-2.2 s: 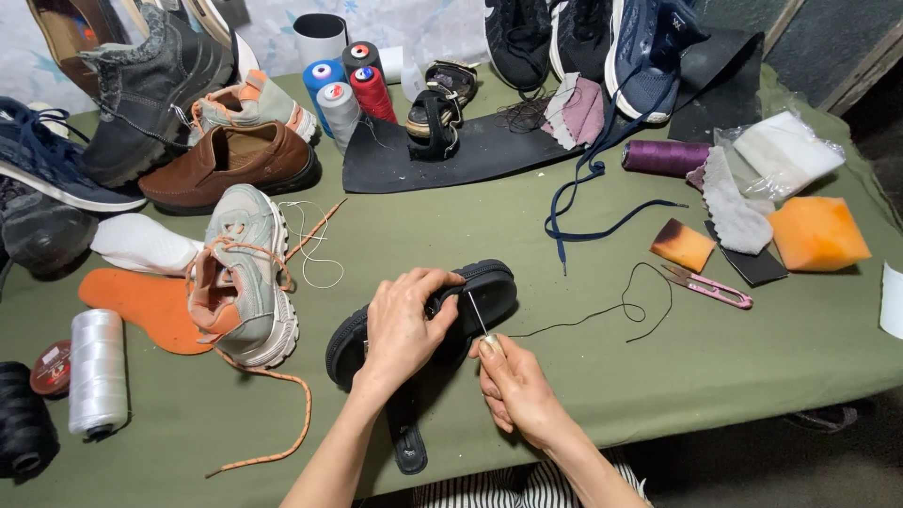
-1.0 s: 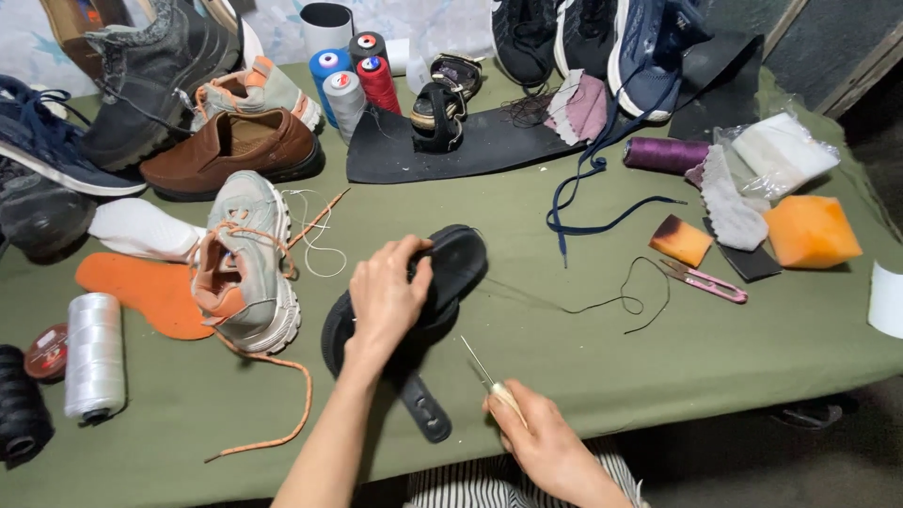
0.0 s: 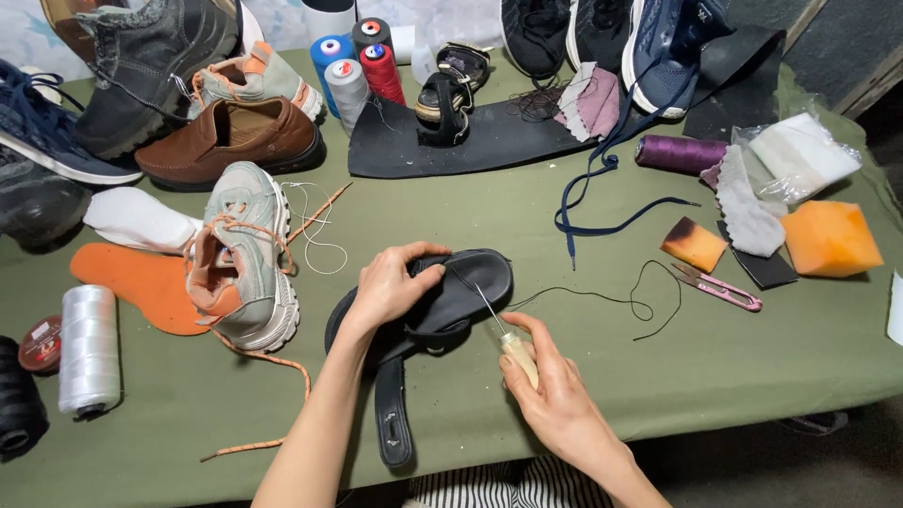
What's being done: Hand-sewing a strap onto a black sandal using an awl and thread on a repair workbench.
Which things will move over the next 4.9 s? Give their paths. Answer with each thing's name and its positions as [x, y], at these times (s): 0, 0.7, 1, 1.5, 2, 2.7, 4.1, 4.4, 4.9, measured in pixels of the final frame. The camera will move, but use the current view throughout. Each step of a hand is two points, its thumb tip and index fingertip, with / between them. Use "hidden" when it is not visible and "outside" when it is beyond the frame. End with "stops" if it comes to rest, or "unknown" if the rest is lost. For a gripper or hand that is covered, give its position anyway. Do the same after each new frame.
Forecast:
black sandal with strap: [420, 308] [427, 321] [433, 335] [435, 341] [436, 336] [437, 333] [435, 329] [435, 325] [428, 317]
wooden-handled awl: [509, 340] [506, 331] [502, 321] [522, 324] [536, 312] [543, 306] [518, 358] [513, 354] [500, 337]
left hand: [438, 269]/[448, 258] [448, 293]/[456, 265] [462, 313]/[455, 294] [464, 317]/[459, 306] [469, 322]/[458, 306] [471, 316]/[455, 301] [467, 296]/[452, 289] [464, 288]/[450, 283] [446, 280]/[447, 275]
right hand: [504, 357]/[498, 324] [498, 351]/[497, 326] [484, 336]/[489, 326] [503, 334]/[508, 344] [518, 322]/[520, 326] [529, 318]/[532, 324] [516, 379]/[508, 361] [511, 374]/[503, 357] [498, 356]/[498, 371]

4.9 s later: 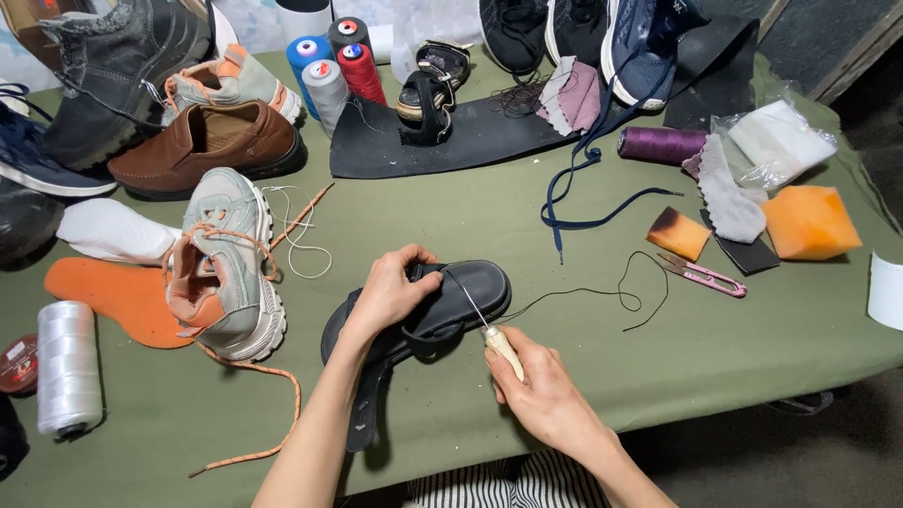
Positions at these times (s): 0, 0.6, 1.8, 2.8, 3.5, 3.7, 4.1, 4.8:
wooden-handled awl: [491, 333] [506, 330] [494, 315] [498, 304] [496, 307] [494, 308] [484, 289] [480, 274]
length of black thread: [604, 292] [598, 291] [579, 287] [567, 275] [562, 279] [562, 279] [568, 270] [580, 264]
left hand: [435, 278]/[436, 273] [452, 276]/[452, 277] [490, 263]/[490, 266] [468, 269]/[463, 275] [435, 311]/[432, 319] [437, 312]/[437, 304] [436, 317]/[447, 289] [446, 324]/[449, 288]
right hand: [490, 352]/[490, 368] [501, 347]/[490, 344] [491, 330]/[495, 302] [496, 323]/[497, 291] [495, 327]/[496, 295] [494, 326]/[488, 287] [498, 303]/[479, 287] [494, 282]/[483, 269]

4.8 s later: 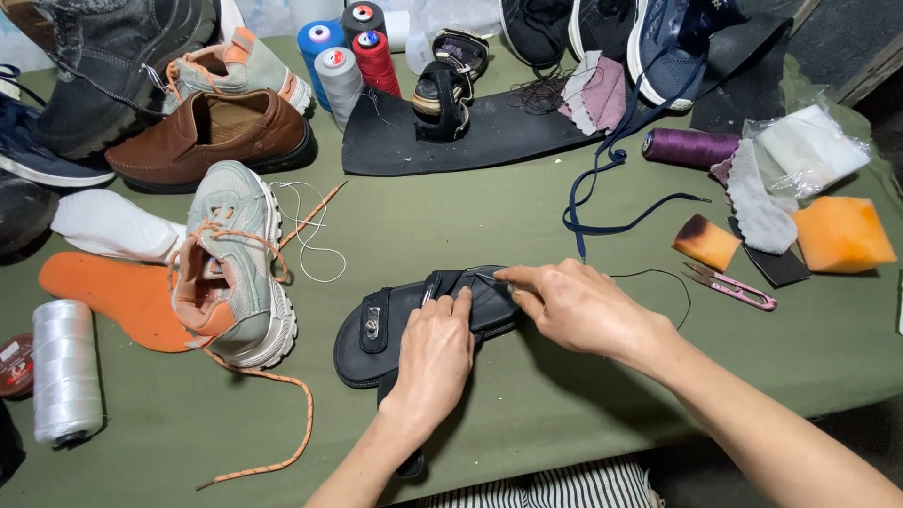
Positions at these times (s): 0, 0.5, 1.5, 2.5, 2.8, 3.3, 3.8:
black sandal with strap: [429, 325] [428, 324] [426, 323] [446, 320] stops
wooden-handled awl: [505, 285] [505, 286] [502, 292] [516, 304] [518, 307] [513, 304] [510, 301]
length of black thread: [610, 275] [619, 275] [602, 276] [594, 280] stops
left hand: [462, 331]/[466, 294] [464, 330]/[466, 294] [460, 328]/[462, 294] [433, 294]/[460, 292] [456, 305]/[449, 312] [463, 303]/[459, 305] [455, 268]/[457, 273]
right hand: [522, 295]/[507, 279] [519, 285]/[508, 275] [538, 301]/[526, 291] [542, 331]/[516, 296] [542, 332]/[515, 298] [533, 327]/[510, 303] [541, 337]/[512, 295]

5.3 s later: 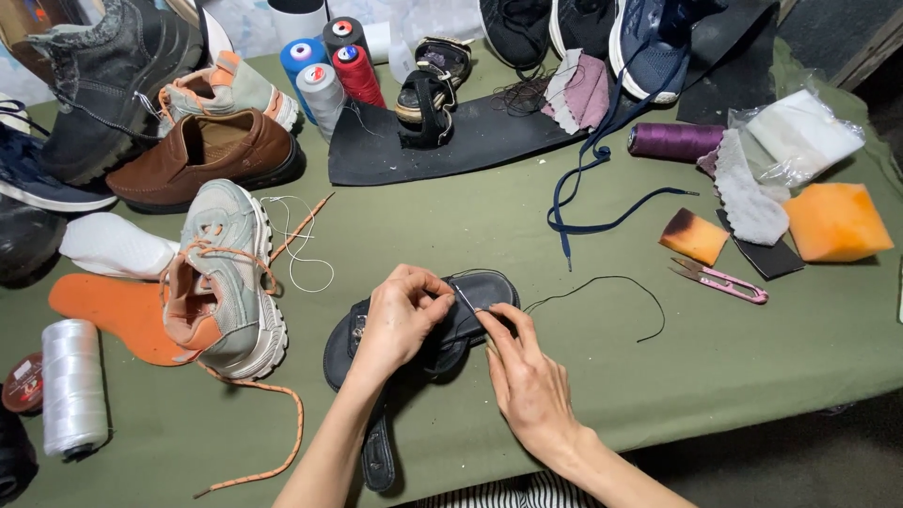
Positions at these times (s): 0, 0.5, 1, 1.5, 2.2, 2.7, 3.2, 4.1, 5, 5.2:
wooden-handled awl: [483, 320] [487, 320] [491, 315] [496, 317] [497, 322] [506, 330] [513, 356] [518, 348] [511, 357] [508, 357]
length of black thread: [562, 295] [562, 296] [562, 296] [558, 296] [565, 297] [573, 298] [577, 314] stops
left hand: [449, 297]/[450, 305] [444, 300]/[446, 306] [444, 294]/[446, 298] [432, 299]/[439, 297] [441, 295]/[432, 284] [441, 299]/[431, 285] [444, 312]/[446, 275] [444, 308]/[441, 288] [445, 301]/[455, 299] [443, 302]/[453, 298]
right hand: [490, 350]/[482, 314] [520, 356]/[483, 318] [510, 348]/[488, 313] [510, 340]/[488, 310] [510, 346]/[489, 315] [517, 353]/[499, 316] [524, 383]/[509, 341] [527, 366]/[508, 328] [516, 373]/[501, 338] [512, 374]/[497, 338]

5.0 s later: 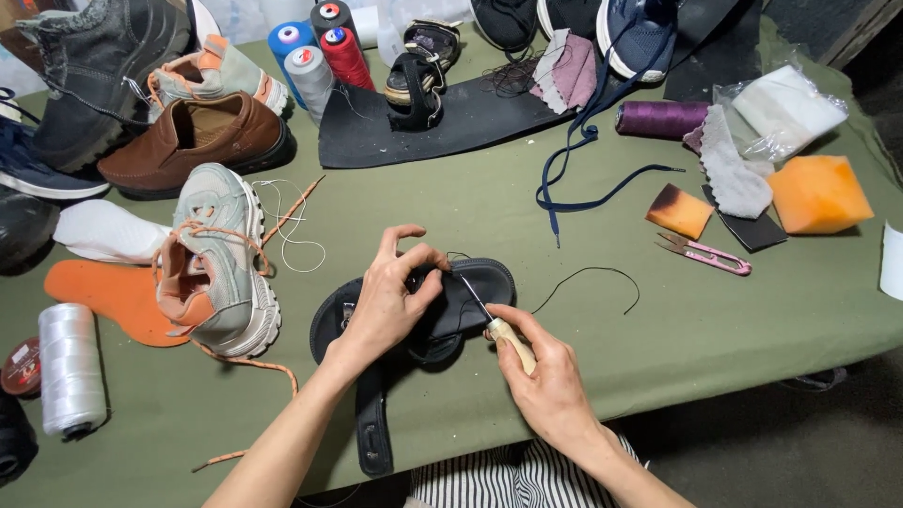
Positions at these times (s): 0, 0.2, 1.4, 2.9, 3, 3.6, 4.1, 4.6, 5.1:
left hand: [433, 275]/[443, 273] [431, 275]/[441, 272] [428, 282]/[437, 281] [429, 290]/[437, 289] [429, 290]/[436, 287] [432, 293]/[438, 294] [433, 298]/[438, 299] [432, 292]/[437, 291] [432, 291]/[437, 290]
right hand: [502, 342]/[488, 309] [499, 343]/[484, 310] [499, 336]/[483, 309] [503, 350]/[489, 312] [503, 351]/[489, 312] [511, 356]/[494, 314] [528, 350]/[501, 304] [515, 358]/[496, 314] [507, 357]/[485, 312]

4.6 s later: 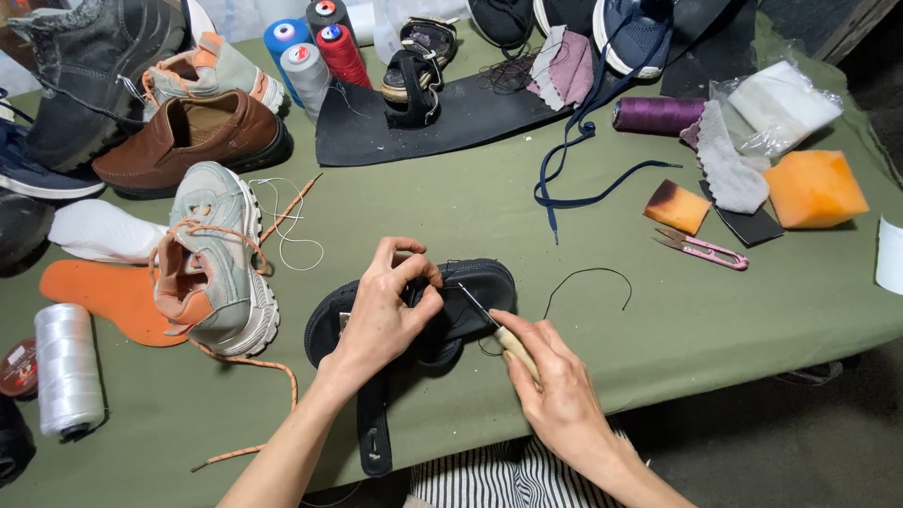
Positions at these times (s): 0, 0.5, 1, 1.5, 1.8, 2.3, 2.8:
wooden-handled awl: [502, 333] [498, 332] [495, 328] [499, 324] [497, 320] [482, 293] [459, 260]
length of black thread: [556, 286] [558, 287] [556, 287] [558, 286] [557, 285] [563, 280] [584, 265]
left hand: [430, 290]/[435, 289] [430, 289]/[435, 288] [430, 285]/[431, 287] [430, 285]/[433, 285] [428, 284]/[431, 285] [425, 264]/[428, 266] [422, 264]/[426, 260]
right hand: [513, 355]/[495, 312] [505, 354]/[483, 309] [504, 346]/[483, 303] [510, 341]/[482, 305] [508, 334]/[479, 301] [498, 307]/[473, 289] [474, 263]/[461, 261]

